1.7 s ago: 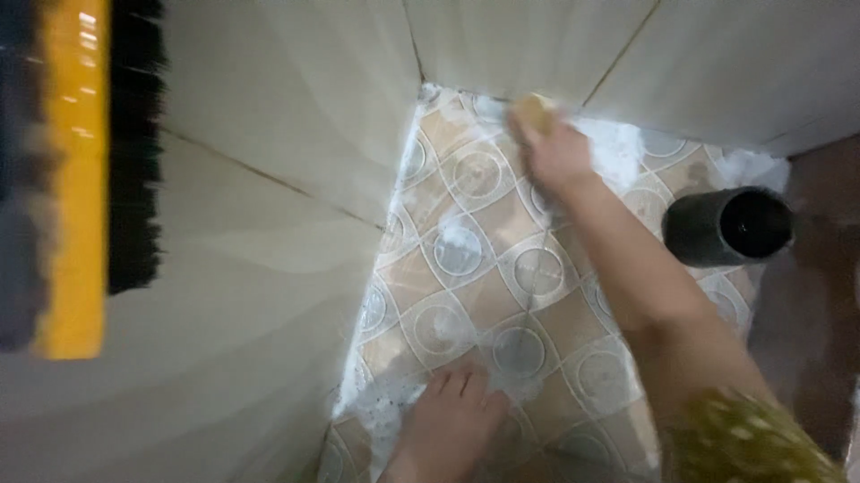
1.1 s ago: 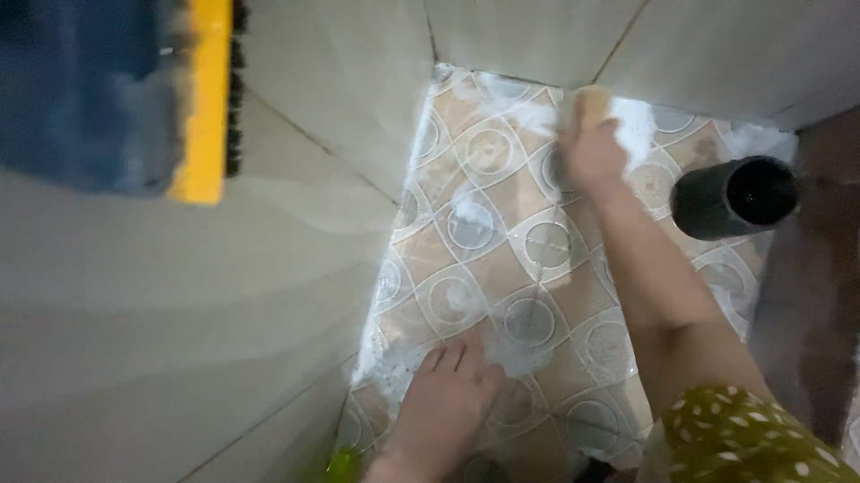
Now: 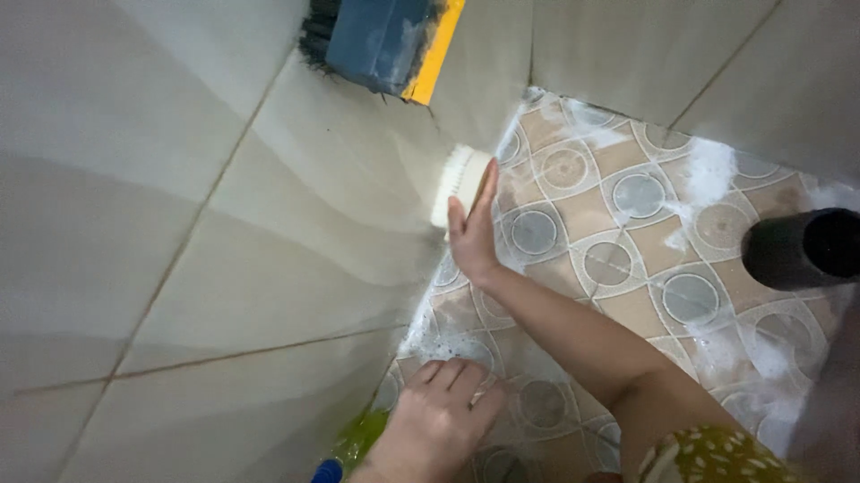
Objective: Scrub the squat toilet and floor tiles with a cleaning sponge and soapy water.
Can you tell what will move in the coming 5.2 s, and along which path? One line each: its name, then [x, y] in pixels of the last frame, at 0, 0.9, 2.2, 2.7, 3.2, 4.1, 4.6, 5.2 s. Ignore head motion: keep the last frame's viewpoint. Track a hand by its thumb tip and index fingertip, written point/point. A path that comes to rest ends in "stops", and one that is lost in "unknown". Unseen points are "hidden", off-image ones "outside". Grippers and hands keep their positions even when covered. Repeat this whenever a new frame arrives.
wooden scrub brush with white bristles: [464, 189] [306, 257] hidden [422, 51] [455, 58] [435, 285] [417, 335] [421, 300]
left hand: [484, 416]/[495, 394] [493, 422]/[501, 401] [538, 431]/[539, 403] [558, 414]/[557, 401] [552, 423]/[556, 396] [471, 425]/[490, 397] [456, 458]/[466, 429] [480, 455]/[489, 434]
right hand: [452, 197]/[499, 160] [344, 258]/[365, 185] [465, 29]/outside [418, 30]/[433, 7] [452, 79]/[473, 38] [455, 306]/[429, 285] [445, 332]/[418, 313] [434, 328]/[431, 303]

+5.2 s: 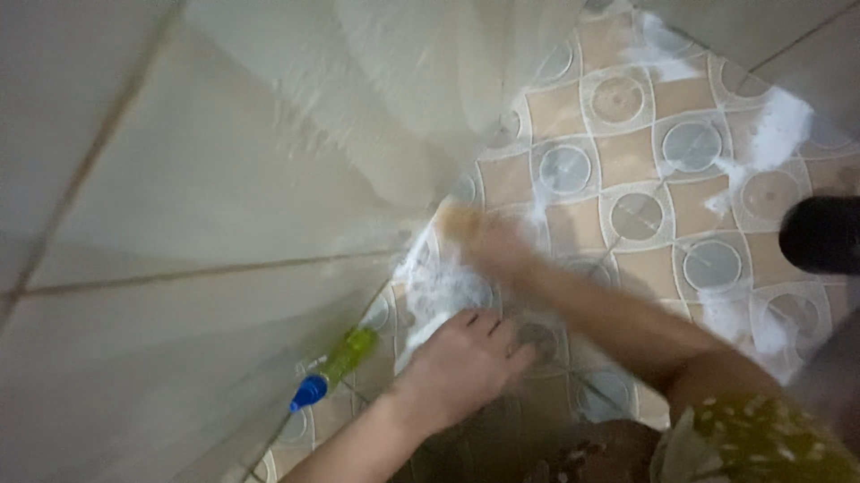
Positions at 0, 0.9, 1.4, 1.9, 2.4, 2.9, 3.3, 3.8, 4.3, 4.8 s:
wooden scrub brush with white bristles: [460, 223] [448, 320] [550, 343] [540, 320] [589, 291] [611, 309] [524, 403] [542, 391] [552, 362] [548, 376]
left hand: [502, 371]/[516, 356] [542, 360]/[560, 335] [489, 304]/[511, 284] [526, 307]/[541, 293] [558, 305]/[558, 284] [609, 308]/[610, 286] [622, 322]/[632, 301] [587, 397]/[598, 390] [532, 403]/[548, 396] [537, 376]/[547, 368]
right hand: [465, 254]/[468, 229] [519, 201]/[512, 160] [568, 358]/[532, 343] [550, 346]/[531, 316] [570, 314]/[580, 273] [604, 336]/[593, 284] [504, 416]/[512, 386] [524, 396]/[539, 384] [535, 381]/[541, 372] [534, 393]/[552, 364]

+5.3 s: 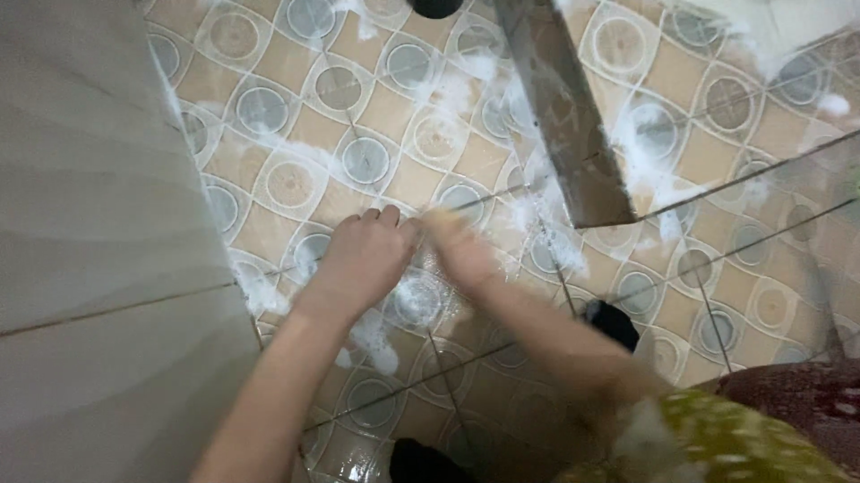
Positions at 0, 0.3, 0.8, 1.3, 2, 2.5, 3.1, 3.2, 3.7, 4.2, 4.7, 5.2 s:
wooden scrub brush with white bristles: [445, 224] [526, 211] [494, 205] [465, 185] [444, 268] [406, 287] [499, 320] [567, 279] [605, 261] [615, 257] [588, 264] [572, 267]
left hand: [401, 249]/[406, 238] [398, 246]/[405, 235] [401, 248]/[412, 233] [402, 242]/[407, 232] [399, 230]/[405, 224] [405, 211]/[407, 203] [449, 241]/[454, 232] [443, 245]/[449, 234] [443, 252]/[449, 244] [481, 260]/[485, 256] [485, 260]/[489, 256] [487, 266]/[489, 262]
right hand: [445, 245]/[435, 219] [505, 224]/[523, 185] [479, 218]/[486, 182] [451, 202]/[452, 162] [448, 283]/[451, 255] [419, 298]/[407, 284] [496, 343]/[487, 312] [541, 299]/[545, 271] [567, 281]/[584, 250] [582, 264]/[606, 235] [568, 270]/[587, 244] [552, 284]/[561, 249]

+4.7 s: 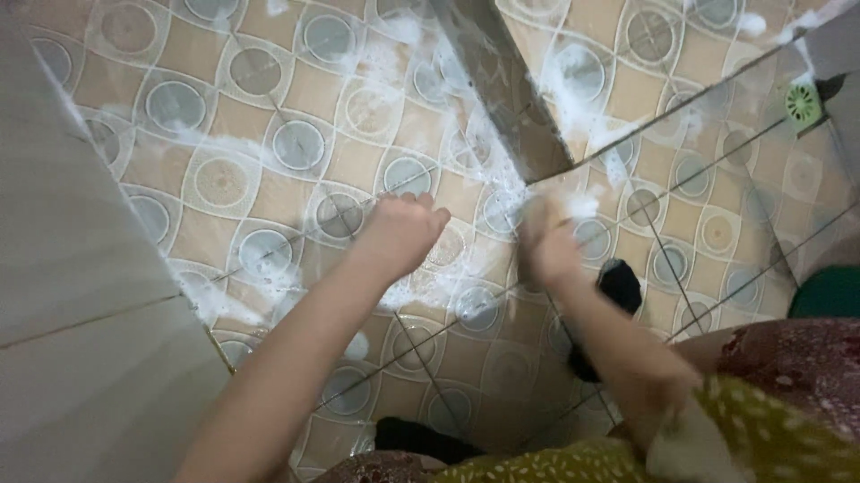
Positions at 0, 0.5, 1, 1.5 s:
wooden scrub brush with white bristles: [544, 219] [529, 223] [493, 202] [498, 182]
left hand: [427, 225]/[431, 220] [430, 230]/[433, 226] [424, 231]/[431, 224] [402, 229]/[404, 224]
right hand: [524, 227]/[542, 198] [509, 243]/[517, 206] [478, 215]/[482, 178] [480, 196]/[495, 155]

